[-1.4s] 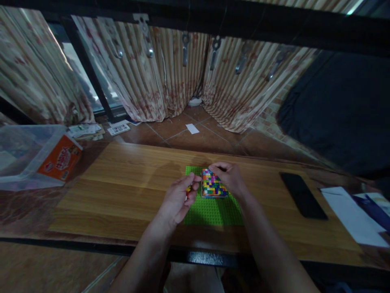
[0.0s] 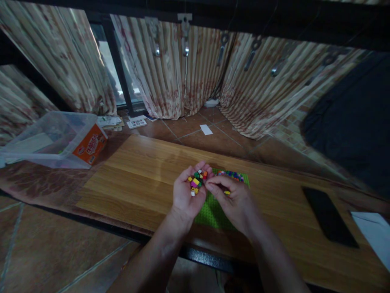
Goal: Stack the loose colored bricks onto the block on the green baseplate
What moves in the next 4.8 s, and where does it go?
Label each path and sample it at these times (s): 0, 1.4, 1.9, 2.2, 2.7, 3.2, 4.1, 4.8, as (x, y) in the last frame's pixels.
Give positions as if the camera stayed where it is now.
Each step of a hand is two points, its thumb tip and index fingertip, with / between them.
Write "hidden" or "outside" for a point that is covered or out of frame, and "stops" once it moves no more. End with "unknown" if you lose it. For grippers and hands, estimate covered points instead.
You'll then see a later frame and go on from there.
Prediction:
handful of loose colored bricks: (197, 181) (196, 184) (196, 184) (197, 184) (194, 184) (193, 183) (201, 183) (202, 187)
small red brick: (205, 174) (201, 180) (201, 181) (201, 181) (199, 180) (197, 179) (209, 175) (223, 172)
left hand: (193, 168)/(201, 164) (197, 172)/(201, 171) (198, 173)/(201, 171) (198, 173)/(202, 171) (195, 172)/(199, 170) (194, 171)/(197, 170) (200, 168)/(210, 166) (206, 174)/(212, 174)
right hand: (209, 185)/(206, 188) (240, 174)/(237, 172) (239, 171)/(239, 168) (238, 172)/(239, 167) (233, 172)/(230, 169) (230, 172)/(224, 174) (223, 179)/(216, 175) (224, 175)/(221, 172)

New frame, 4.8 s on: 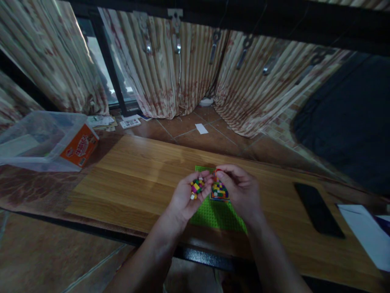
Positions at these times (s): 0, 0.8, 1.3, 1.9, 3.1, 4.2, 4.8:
handful of loose colored bricks: (197, 187) (203, 193) (198, 185) (199, 185) (199, 187) (202, 190) (203, 188)
small red brick: (218, 171) (214, 176) (249, 167) (237, 173) (233, 173) hidden hidden
small orange brick: hidden (212, 181) (204, 176) (205, 176) (206, 177) (211, 176) (220, 174)
left hand: (201, 173)/(207, 173) (215, 176)/(214, 186) (204, 172)/(205, 178) (204, 173)/(206, 179) (207, 174)/(208, 180) (212, 176)/(212, 182) (212, 173)/(212, 182)
right hand: (219, 174)/(215, 171) (216, 177)/(213, 178) (248, 167)/(248, 164) (238, 173)/(234, 172) (235, 173)/(231, 172) (215, 179)/(210, 175) (225, 177)/(222, 175)

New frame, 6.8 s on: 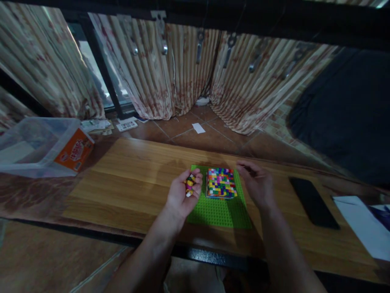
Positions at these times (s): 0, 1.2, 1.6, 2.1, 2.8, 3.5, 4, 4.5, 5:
small yellow brick: hidden (207, 177) (207, 178) (208, 180) (213, 168) (213, 170) (213, 169) (212, 169) hidden
small magenta brick: (188, 189) (203, 176) (204, 177) (204, 178) (198, 176) (199, 177) (200, 177) (201, 178) (203, 177)
left hand: (192, 173)/(197, 173) (203, 172)/(202, 182) (207, 175)/(204, 186) (206, 173)/(203, 185) (199, 172)/(200, 180) (200, 173)/(201, 180) (201, 173)/(202, 180) (202, 173)/(203, 181) (205, 174)/(204, 182)
right hand: (237, 168)/(235, 164) (207, 181)/(202, 177) (206, 181)/(204, 178) (208, 181)/(207, 174) (217, 169)/(214, 169) (217, 170)/(211, 169) (215, 168)/(211, 169) (215, 169)/(212, 168) (209, 175)/(201, 173)

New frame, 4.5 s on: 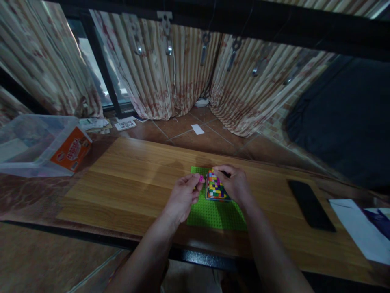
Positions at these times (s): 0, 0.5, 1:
right hand: (215, 170)/(212, 170) (210, 177)/(202, 175) (208, 180)/(203, 177)

